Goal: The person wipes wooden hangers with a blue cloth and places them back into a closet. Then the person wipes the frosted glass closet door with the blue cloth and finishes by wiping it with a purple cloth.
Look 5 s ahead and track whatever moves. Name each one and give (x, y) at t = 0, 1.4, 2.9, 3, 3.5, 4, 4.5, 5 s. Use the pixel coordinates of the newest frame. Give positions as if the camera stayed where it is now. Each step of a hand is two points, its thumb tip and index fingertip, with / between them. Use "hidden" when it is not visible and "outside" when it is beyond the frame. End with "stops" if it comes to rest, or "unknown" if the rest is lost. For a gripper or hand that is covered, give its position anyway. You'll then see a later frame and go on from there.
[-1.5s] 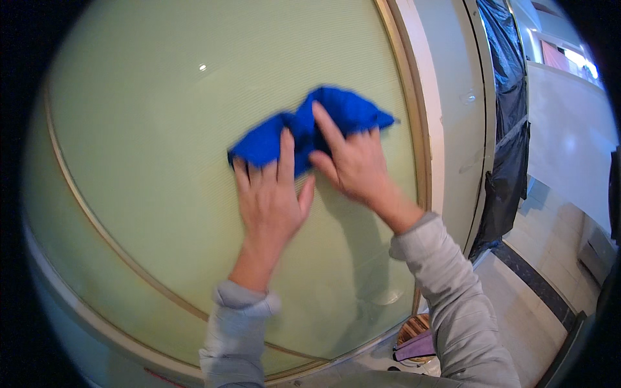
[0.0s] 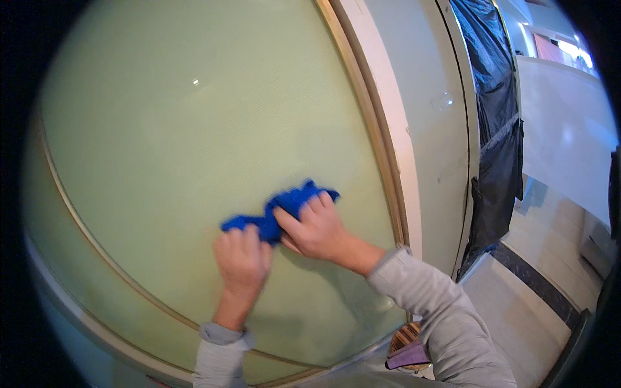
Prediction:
blue cloth: (279, 210) (183, 274) (199, 275) (238, 296) (223, 234) (270, 256) (307, 239) (322, 132)
left hand: (259, 242)/(253, 232) (192, 305)/(182, 299) (203, 308)/(194, 301) (238, 323)/(232, 316) (214, 268)/(207, 257) (251, 281)/(248, 270) (287, 262)/(287, 250) (303, 159)/(301, 144)
right hand: (284, 235)/(278, 211) (192, 297)/(176, 287) (201, 300)/(194, 289) (241, 317)/(234, 308) (229, 256)/(221, 236) (275, 273)/(270, 254) (310, 255)/(311, 236) (333, 135)/(333, 110)

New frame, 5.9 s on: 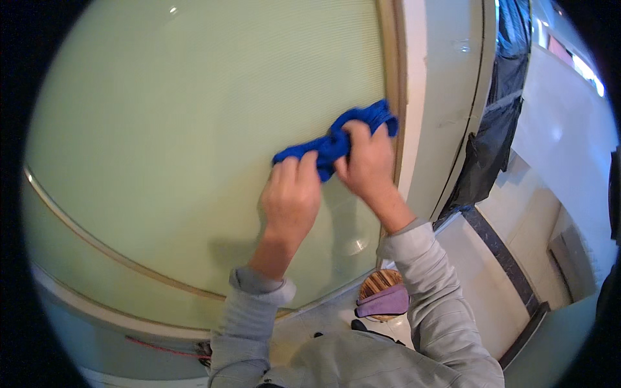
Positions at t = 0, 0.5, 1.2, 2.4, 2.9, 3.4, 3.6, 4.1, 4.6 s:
blue cloth: (335, 143) (316, 235) (279, 240) (117, 228) (223, 275) (228, 277) (243, 269) (241, 264) (261, 212)
left hand: (310, 170)/(312, 156) (300, 250)/(299, 241) (260, 258)/(254, 247) (118, 248)/(105, 242) (215, 288)/(210, 284) (223, 292)/(217, 286) (233, 284)/(227, 277) (229, 282)/(224, 275) (245, 237)/(240, 229)
right hand: (341, 149)/(346, 126) (325, 244)/(326, 228) (293, 242)/(289, 229) (133, 227)/(116, 215) (239, 280)/(224, 271) (237, 285)/(227, 278) (255, 274)/(247, 264) (244, 279)/(237, 266) (260, 227)/(264, 212)

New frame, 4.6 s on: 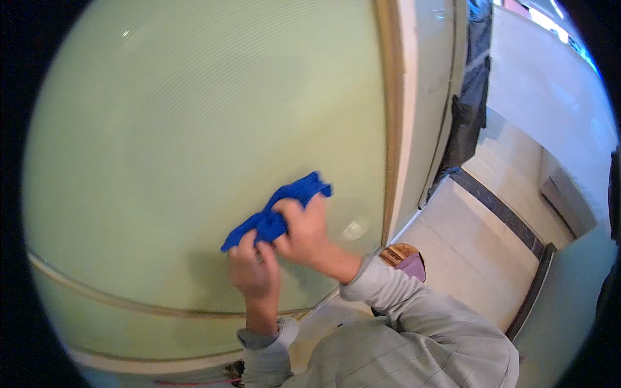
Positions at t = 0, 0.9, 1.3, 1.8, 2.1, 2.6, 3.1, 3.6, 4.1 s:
blue cloth: (275, 211) (306, 206) (354, 182) (365, 187) (334, 235) (337, 215) (273, 241) (290, 280) (257, 275)
left hand: (262, 243)/(256, 236) (293, 235)/(284, 227) (335, 210)/(331, 203) (356, 207)/(351, 201) (322, 252)/(317, 248) (323, 233)/(320, 228) (258, 265)/(248, 260) (278, 294)/(274, 290) (247, 294)/(241, 290)
right hand: (277, 228)/(280, 210) (311, 223)/(313, 207) (361, 189)/(362, 175) (365, 196)/(369, 180) (340, 241)/(340, 224) (338, 222)/(343, 205) (292, 247)/(289, 230) (301, 283)/(298, 270) (265, 276)/(261, 264)

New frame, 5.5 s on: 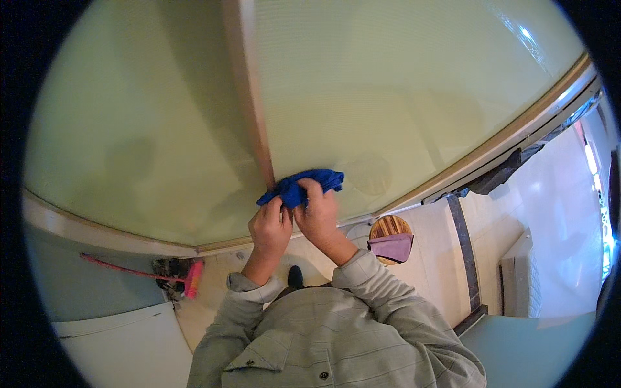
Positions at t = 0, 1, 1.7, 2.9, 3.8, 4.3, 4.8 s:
blue cloth: (298, 186) (343, 185) (400, 160) (387, 176) (339, 181) (293, 197) (279, 184)
left hand: (285, 207)/(281, 200) (323, 194)/(318, 186) (378, 175)/(377, 169) (377, 189)/(367, 173) (312, 199)/(310, 179) (276, 232)/(271, 204) (261, 225)/(254, 195)
right hand: (296, 199)/(300, 183) (349, 198)/(355, 185) (405, 172)/(412, 158) (390, 184)/(396, 173) (342, 185)/(353, 174) (284, 204)/(292, 190) (270, 197)/(277, 181)

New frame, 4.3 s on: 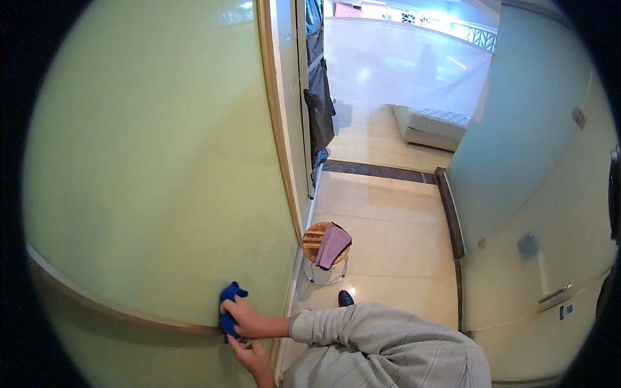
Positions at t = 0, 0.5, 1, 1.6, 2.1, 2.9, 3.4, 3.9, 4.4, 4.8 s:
blue cloth: (229, 310) (212, 315) (217, 313) (241, 274) (247, 290) (244, 306) (224, 316) (236, 320) (253, 334) (242, 303)
left hand: (251, 338)/(228, 329) (239, 346)/(214, 337) (247, 340)/(218, 331) (251, 304)/(225, 294) (254, 310)/(236, 302) (257, 332)/(234, 316) (253, 355)/(230, 335) (243, 359)/(224, 344) (245, 355)/(228, 343) (239, 350)/(232, 343)
right hand: (231, 320)/(222, 309) (218, 327)/(207, 316) (225, 321)/(215, 308) (241, 276)/(238, 266) (247, 286)/(246, 278) (245, 301)/(244, 294) (227, 320)/(224, 307) (231, 321)/(236, 307) (253, 326)/(259, 316) (242, 305)/(251, 284)

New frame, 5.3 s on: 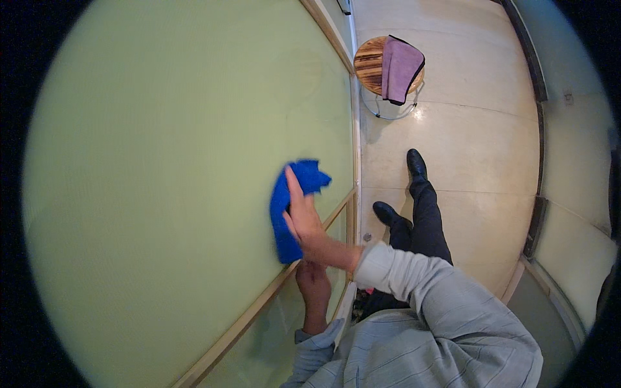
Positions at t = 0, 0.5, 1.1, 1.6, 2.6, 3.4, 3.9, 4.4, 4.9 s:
blue cloth: (291, 206) (325, 196) (324, 165) (308, 96) (285, 69) (292, 87) (279, 12) (286, 102) (291, 225)
left hand: (319, 258)/(318, 253) (319, 234)/(293, 215) (318, 207)/(288, 187) (326, 193)/(295, 171) (324, 164)/(304, 152) (324, 164)/(305, 141) (335, 192)/(311, 175) (333, 234)/(308, 215) (347, 256)/(330, 238)
right hand: (283, 207)/(295, 167) (308, 202)/(309, 187) (313, 158)/(316, 144) (299, 94)/(304, 73) (271, 81)/(295, 46) (280, 106)/(296, 69) outside (269, 116)/(292, 82) (287, 257)/(300, 206)

